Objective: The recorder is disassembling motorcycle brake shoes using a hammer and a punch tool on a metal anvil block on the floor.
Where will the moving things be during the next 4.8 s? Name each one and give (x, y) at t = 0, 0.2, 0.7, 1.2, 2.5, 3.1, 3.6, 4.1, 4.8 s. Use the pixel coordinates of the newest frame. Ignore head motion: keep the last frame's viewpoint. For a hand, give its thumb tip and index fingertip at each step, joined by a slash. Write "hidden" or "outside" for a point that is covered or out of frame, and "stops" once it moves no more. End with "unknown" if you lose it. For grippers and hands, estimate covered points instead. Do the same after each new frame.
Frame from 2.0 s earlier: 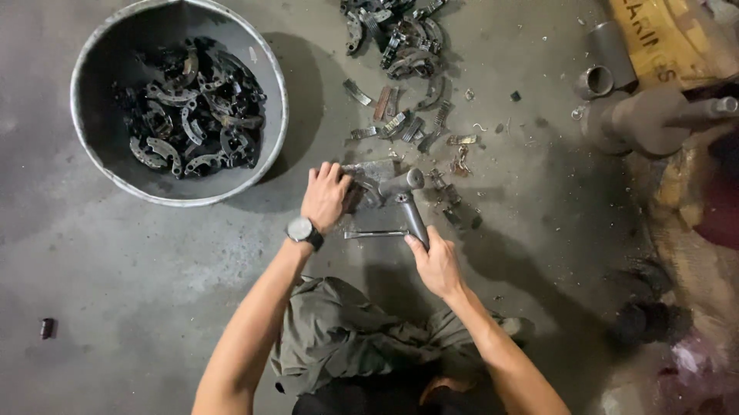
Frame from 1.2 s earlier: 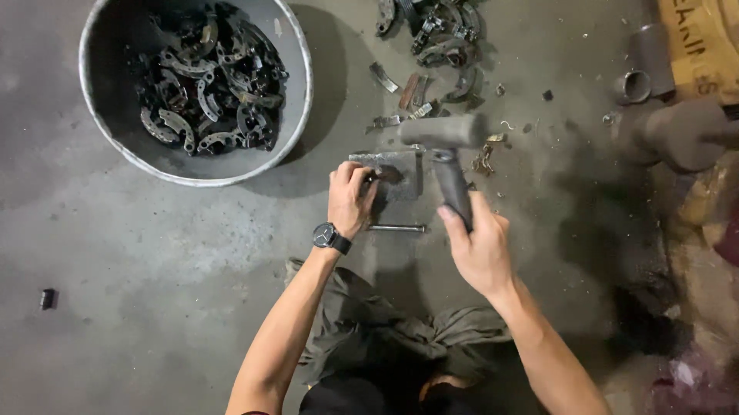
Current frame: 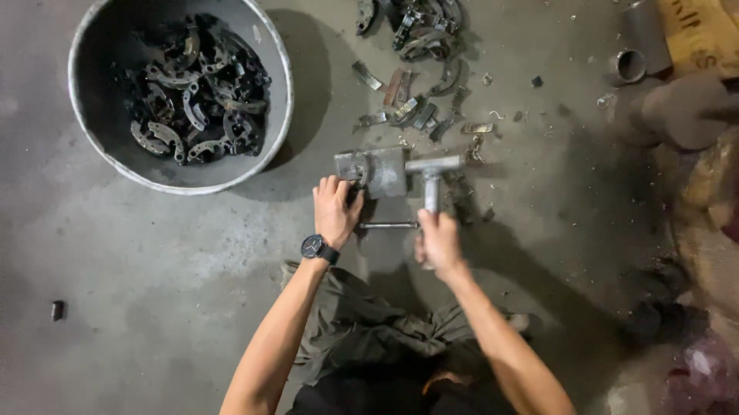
metal hammer: (432, 184) (421, 187) (440, 191) (455, 185) (481, 182) (480, 181) (495, 165) (470, 187) (462, 193)
steel punch: (388, 225) (388, 225) (388, 225) (400, 220) (422, 145) (432, 152) (424, 147) (398, 205) (398, 205)
curved metal brake shoe: (359, 172) (357, 174) (399, 174) (406, 178) (406, 178) hidden hidden (395, 161) (337, 169)
left hand: (360, 195)/(352, 186) (355, 195)/(346, 190) (392, 202)/(386, 192) (397, 228)/(397, 221) (413, 156)/(415, 147) (420, 162)/(427, 152) (418, 158)/(421, 150) (391, 198)/(394, 186) (349, 174)/(346, 170)
right hand: (421, 213)/(422, 224) (417, 215)/(420, 229) (433, 218)/(438, 232) (449, 215)/(448, 225) (471, 223)/(473, 236) (476, 219)/(489, 227) (491, 210)/(504, 220) (467, 226)/(471, 239) (461, 234)/(464, 247)

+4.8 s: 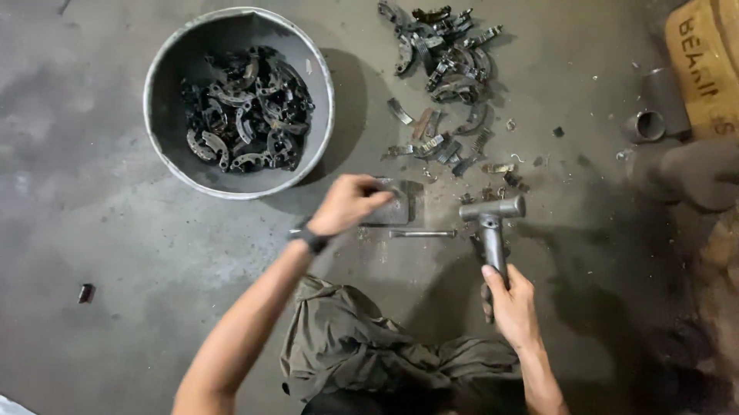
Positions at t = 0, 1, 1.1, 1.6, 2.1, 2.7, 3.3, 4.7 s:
metal hammer: (492, 231) (473, 238) (472, 239) (470, 241) (471, 239) (465, 244) (452, 247) (465, 229)
worn metal brake shoe: hidden (458, 61) (452, 66) (260, 153) hidden hidden hidden hidden
dark curved brake lining: (475, 119) (475, 119) (475, 119) (475, 119) (475, 119) (363, 145) (200, 109) (200, 109)
left hand: (387, 196)/(384, 193) (461, 97)/(465, 84) (462, 97)/(459, 84) (259, 170)/(248, 143) (461, 144)/(457, 130) (373, 152)/(375, 143) (368, 88)/(374, 61) (388, 217)/(383, 209)
right hand: (486, 270)/(488, 283) (464, 274)/(464, 283) (464, 274)/(466, 283) (463, 281)/(464, 291) (464, 276)/(467, 286) (460, 282)/(464, 295) (454, 286)/(462, 295) (447, 256)/(462, 255)

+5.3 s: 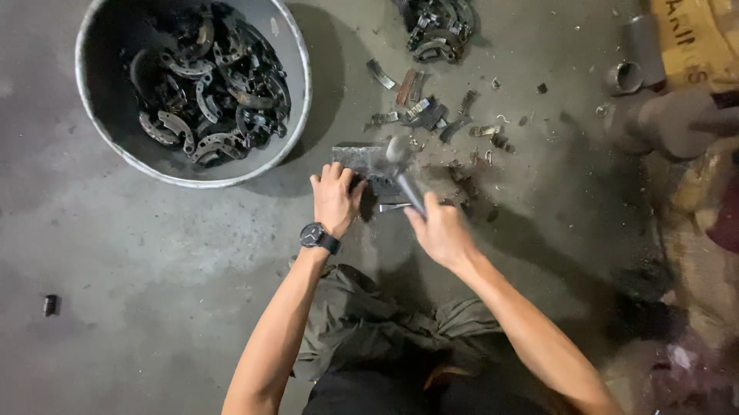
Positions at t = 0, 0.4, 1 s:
metal hammer: (403, 179) (435, 191) (422, 228)
gray metal brake shoe: (374, 180) (371, 184) (129, 87)
left hand: (362, 185)/(353, 178) (363, 196)/(351, 189) (126, 136)/(76, 120)
right hand: (411, 213)/(419, 200) (427, 232)/(436, 234) (424, 264)/(431, 276)

